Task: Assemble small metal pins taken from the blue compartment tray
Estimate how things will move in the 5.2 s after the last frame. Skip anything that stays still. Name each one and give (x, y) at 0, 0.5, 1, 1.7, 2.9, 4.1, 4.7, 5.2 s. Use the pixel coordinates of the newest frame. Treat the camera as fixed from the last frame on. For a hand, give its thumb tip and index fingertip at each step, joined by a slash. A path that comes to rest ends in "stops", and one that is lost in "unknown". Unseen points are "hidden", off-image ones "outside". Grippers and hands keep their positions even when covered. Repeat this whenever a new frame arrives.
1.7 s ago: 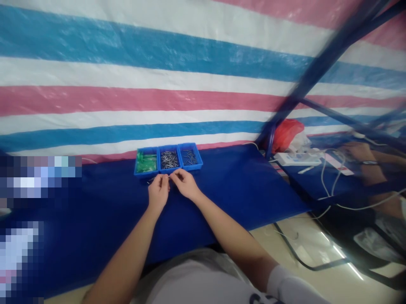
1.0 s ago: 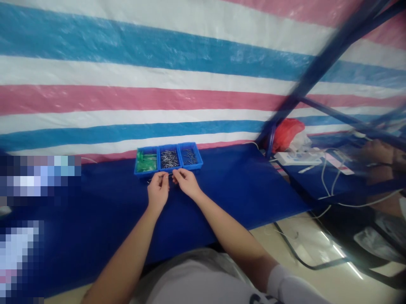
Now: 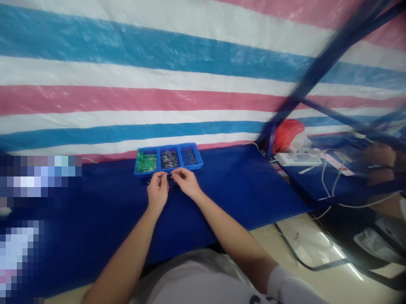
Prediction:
right hand: (173, 174)/(171, 173) (173, 172)/(173, 171) (174, 171)/(173, 167) (173, 183)/(165, 180) (169, 180)/(167, 175) (170, 176)/(172, 172) stops

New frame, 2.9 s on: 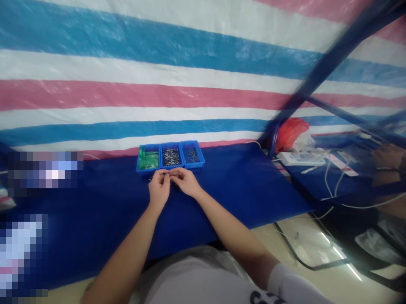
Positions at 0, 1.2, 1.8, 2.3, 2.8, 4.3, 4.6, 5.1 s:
right hand: (171, 178)/(168, 173) (172, 174)/(174, 171) (173, 172)/(174, 171) (173, 172)/(174, 171) (171, 175)/(170, 174) (173, 177)/(171, 176) (175, 173)/(174, 178) (177, 169)/(176, 180)

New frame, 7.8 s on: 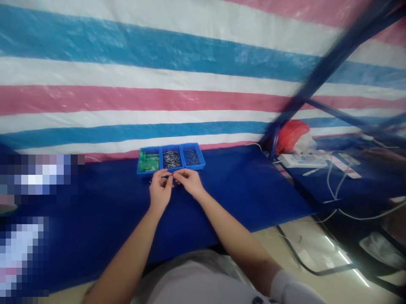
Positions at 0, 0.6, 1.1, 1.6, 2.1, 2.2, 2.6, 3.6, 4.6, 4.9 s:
left hand: (172, 177)/(166, 170) (169, 176)/(167, 170) (169, 175)/(170, 177) (168, 175)/(169, 185) (165, 174)/(168, 175) (165, 174)/(169, 176) (166, 174)/(170, 177) (154, 177)/(151, 175) (166, 175)/(165, 173) (167, 176)/(166, 173)

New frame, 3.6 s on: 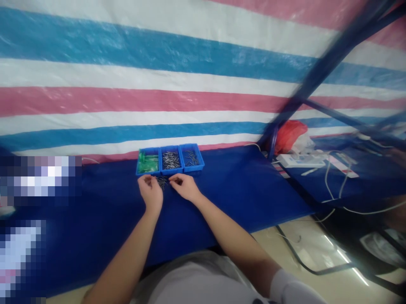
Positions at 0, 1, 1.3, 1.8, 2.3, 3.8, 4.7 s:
left hand: (153, 178)/(150, 176) (165, 176)/(164, 174) (166, 177)/(165, 174) stops
right hand: (171, 182)/(169, 180) (177, 182)/(172, 181) (177, 181)/(171, 180) (177, 183)/(173, 183) (178, 182)/(173, 184) (174, 175)/(175, 174) (172, 176)/(173, 178)

